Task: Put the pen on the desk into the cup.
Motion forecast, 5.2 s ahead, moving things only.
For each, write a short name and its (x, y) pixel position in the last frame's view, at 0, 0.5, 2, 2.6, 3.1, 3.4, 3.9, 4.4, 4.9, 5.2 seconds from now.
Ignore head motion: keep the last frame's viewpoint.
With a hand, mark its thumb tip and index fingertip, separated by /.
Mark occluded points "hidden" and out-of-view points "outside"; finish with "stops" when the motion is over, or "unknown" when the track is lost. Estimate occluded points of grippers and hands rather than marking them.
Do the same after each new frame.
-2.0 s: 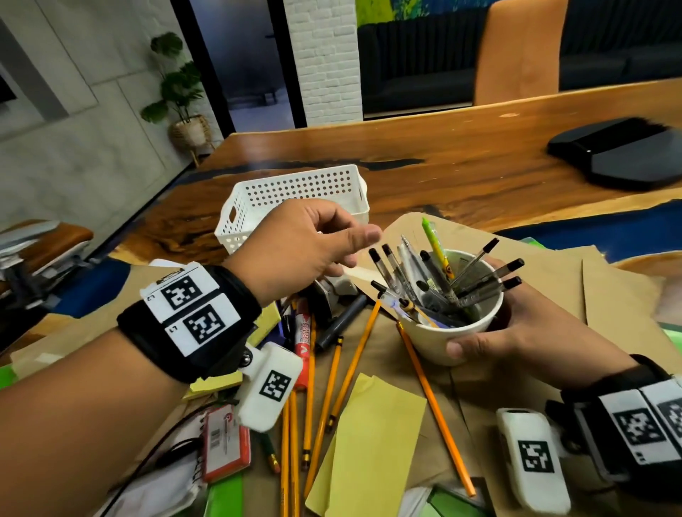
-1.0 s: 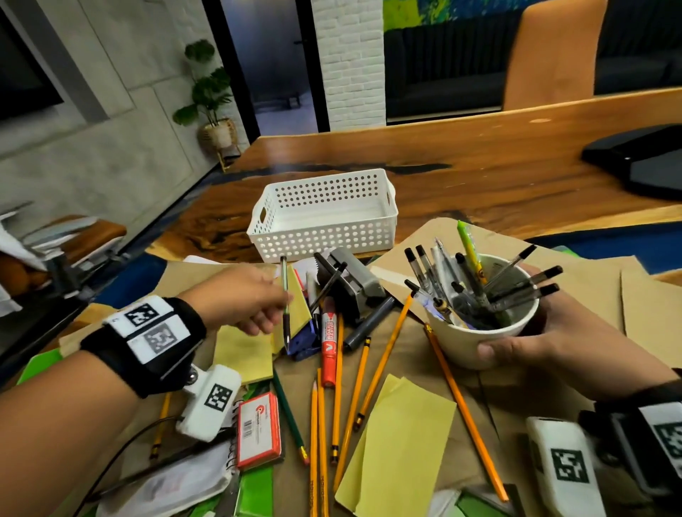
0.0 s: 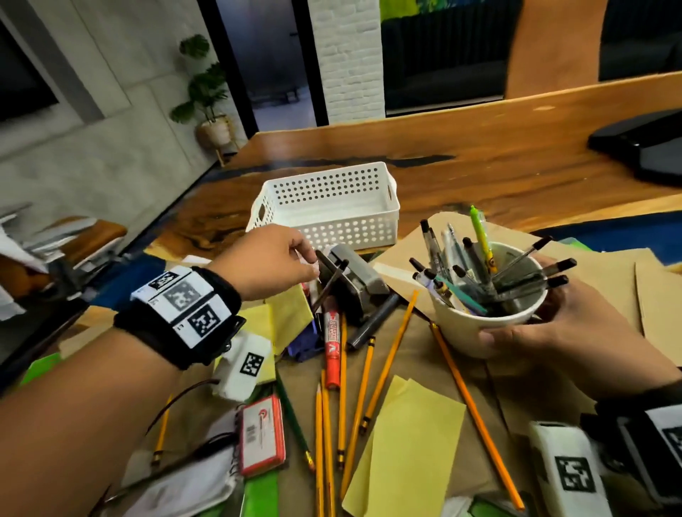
white cup: (488, 311) (486, 313) hidden hidden hidden hidden (483, 314) (488, 318) (477, 283) (448, 214)
black pen: (329, 285) (350, 217) hidden hidden hidden hidden hidden hidden hidden hidden
long black pen: (176, 466) (176, 466) (176, 466) (176, 466) (176, 466) (251, 391) (419, 225) hidden hidden hidden
yellow pencil: hidden hidden outside (198, 511) (263, 424) (305, 369) stops
left hand: (320, 271)/(314, 267) (348, 212)/(352, 208) unknown

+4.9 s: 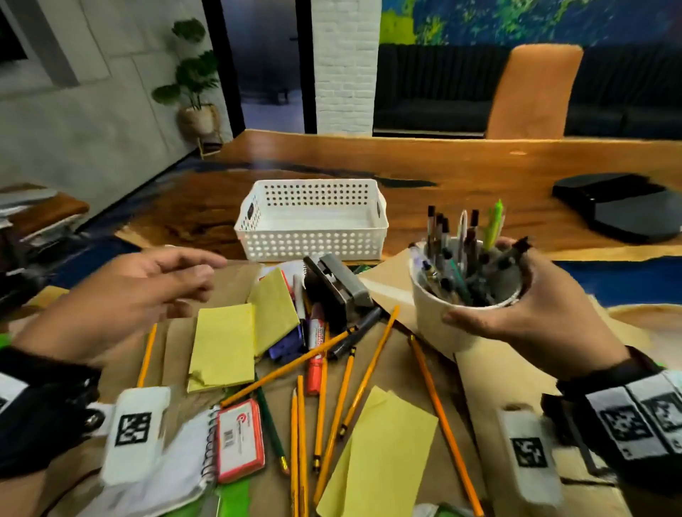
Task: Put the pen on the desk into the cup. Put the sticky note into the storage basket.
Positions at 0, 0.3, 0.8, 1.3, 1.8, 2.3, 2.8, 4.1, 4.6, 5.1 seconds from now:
white cup: (464, 307) (439, 240) (412, 214) (411, 228) (413, 211) (413, 211) (413, 211) (413, 211) (413, 211) hidden
yellow sticky note: (274, 309) (274, 309) (274, 309) (274, 309) (274, 309) (259, 306) (314, 172) hidden (330, 236) hidden
yellow sticky note with curled corner: (223, 345) (223, 345) (223, 345) (223, 345) (223, 345) (223, 345) (223, 345) (214, 336) (213, 267) (211, 271)
white perforated storage basket: (312, 220) (312, 220) (312, 220) (312, 220) (312, 220) (312, 220) (312, 220) (308, 210) (311, 210) (223, 194)
left hand: (205, 275)/(222, 259) (127, 281)/(146, 276) (103, 292)/(111, 291) (75, 278)/(88, 269) (84, 289)/(98, 288) (159, 292)/(188, 283) (172, 301)/(187, 292) (224, 308)/(218, 297) (217, 230)/(226, 228) (194, 266)/(205, 249)
right hand: (447, 324)/(473, 256) (420, 233)/(469, 193) (386, 199)/(448, 170) (401, 229)/(444, 181) (278, 239)/(294, 238) (286, 300)/(291, 267) (340, 154)/(330, 150) (306, 232)/(352, 255) (326, 257)/(349, 241) (238, 216)/(241, 217)

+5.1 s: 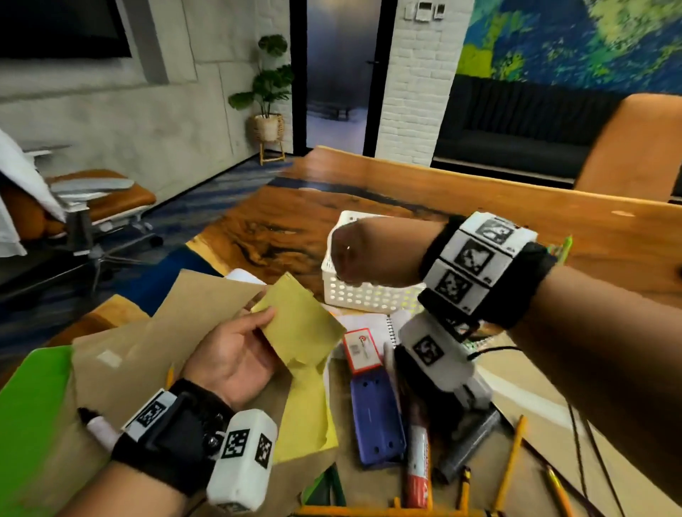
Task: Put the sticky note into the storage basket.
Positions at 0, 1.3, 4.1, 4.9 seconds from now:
large yellow sticky note pad: hidden hidden outside (441, 249)
brown paper envelope: (192, 330) (192, 330) (250, 426) (249, 430)
left hand: (278, 311)/(289, 290) (248, 298)/(254, 293) (281, 427)/(284, 324) (284, 412)/(284, 314)
right hand: (345, 267)/(344, 266) (319, 300)/(315, 301) outside (469, 229)/(439, 222)

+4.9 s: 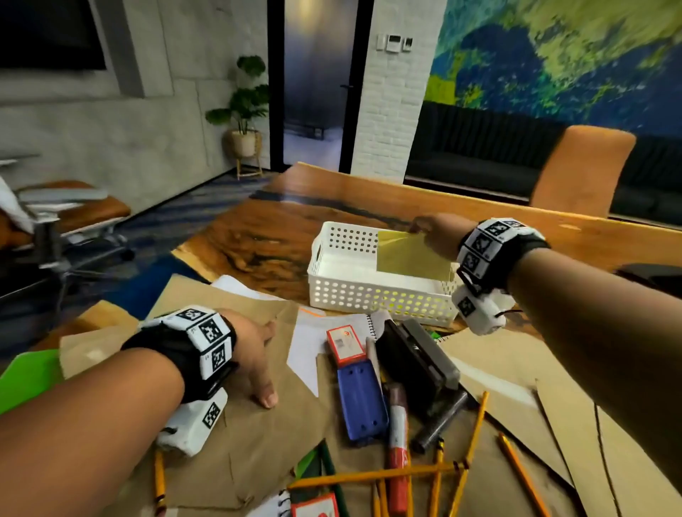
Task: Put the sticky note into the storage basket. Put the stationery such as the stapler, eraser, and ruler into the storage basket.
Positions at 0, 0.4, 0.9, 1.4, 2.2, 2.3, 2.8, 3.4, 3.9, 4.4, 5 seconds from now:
large yellow sticky note pad: (413, 256) (405, 291) stops
white perforated storage basket: (384, 273) (384, 273) (377, 268) (376, 268) (393, 269) (393, 269) (402, 271) (400, 272) (398, 270) stops
gray and black hole punch: (417, 364) (417, 364) (417, 364) (417, 364) (417, 364) (422, 366) (422, 264) (368, 268) stops
small red staple box: (345, 344) (345, 344) (345, 344) (345, 344) (345, 344) (345, 344) (345, 344) (345, 344) (345, 344) (360, 307) (337, 254)
brown paper envelope: (245, 416) (254, 387) stops
left hand: (276, 401)/(273, 315) (274, 403)/(272, 316) (273, 401)/(271, 315) (276, 404)/(271, 317) (411, 322)/(388, 315) (439, 321)/(412, 315) (400, 258)/(401, 248) (345, 281)/(337, 276) (374, 330)/(343, 321) (355, 305)/(363, 298) (349, 248)/(327, 249)
right hand: (437, 236)/(411, 231) (404, 278)/(400, 273) (353, 267)/(383, 293) (364, 254)/(380, 273) (454, 288)/(446, 287) stops

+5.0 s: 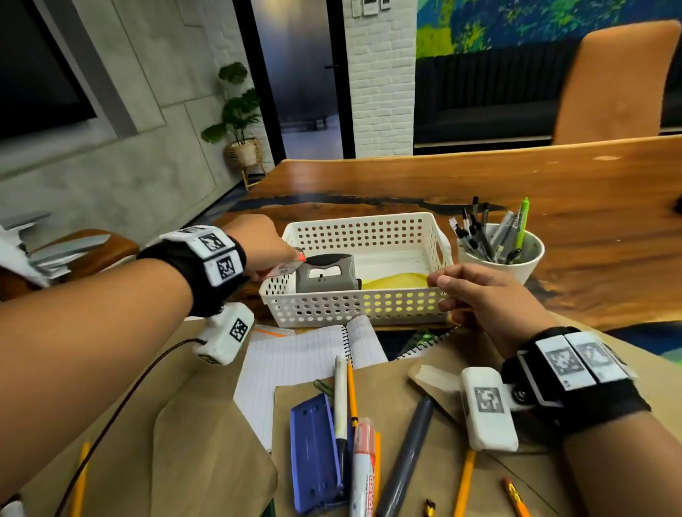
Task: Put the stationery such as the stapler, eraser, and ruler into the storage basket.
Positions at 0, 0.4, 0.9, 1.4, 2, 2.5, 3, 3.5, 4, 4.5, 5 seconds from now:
gray and black hole punch: (326, 275) (326, 275) (338, 266) (314, 273) stops
small red staple box: (288, 262) (295, 273) (304, 286) (296, 309) stops
blue stapler: (317, 453) (317, 453) (317, 453) (317, 453) (317, 453) (312, 462) (323, 292) (357, 238) (397, 284) stops
slim white marker with black cap: (341, 410) (341, 410) (341, 410) (341, 410) (341, 410) (329, 378) (314, 341) (428, 332) (428, 332) (440, 338) (389, 194)
left hand: (304, 252)/(279, 259) (306, 260)/(295, 261) (311, 288)/(335, 278) (320, 248)/(334, 233) (317, 270)/(333, 240) (321, 431)/(330, 426) (324, 288)/(332, 306) (348, 233)/(354, 223) (400, 284)/(403, 282) (409, 340)/(405, 341) (388, 210)/(386, 212)
right hand: (437, 278)/(428, 283) (440, 279)/(430, 284) (439, 279)/(429, 285) (440, 278)/(430, 284) (438, 279)/(430, 283) (437, 278)/(429, 283) (438, 278)/(430, 282) (439, 279)/(430, 284) (437, 280)/(429, 285) (435, 280)/(428, 286) (462, 242)/(430, 281)

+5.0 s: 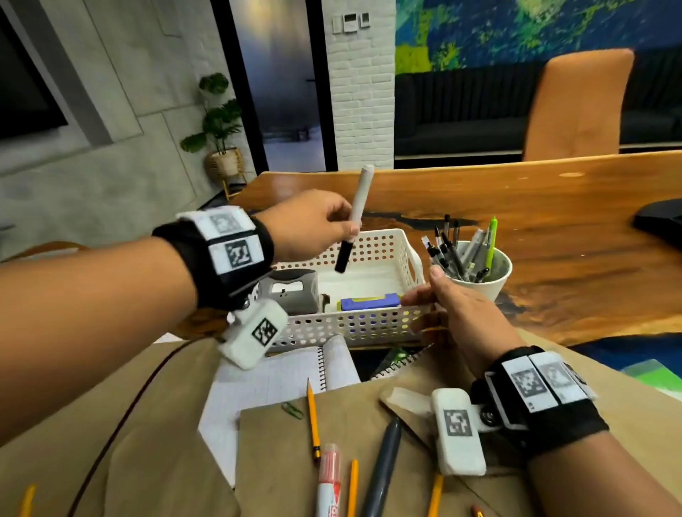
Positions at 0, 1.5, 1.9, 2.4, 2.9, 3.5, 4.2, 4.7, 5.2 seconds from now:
thick white marker with black cap: outside outside outside (89, 512) (197, 399) hidden hidden hidden hidden
yellow pencil: (28, 501) (28, 501) (28, 501) (28, 501) (28, 501) (28, 501) (28, 501) outside (257, 264)
brown paper envelope: (128, 453) (128, 453) (128, 453) (128, 453) outside outside stops
left hand: (360, 229)/(358, 231) (218, 419)/(229, 397) outside/(19, 491) (112, 482)/(129, 455) (217, 406)/(222, 324) (319, 303)/(324, 302) (187, 401)/(169, 424) (203, 451)/(206, 449) (209, 229)/(215, 227)
right hand: (432, 261)/(402, 300) (415, 280)/(402, 299) (411, 288)/(398, 298) stops

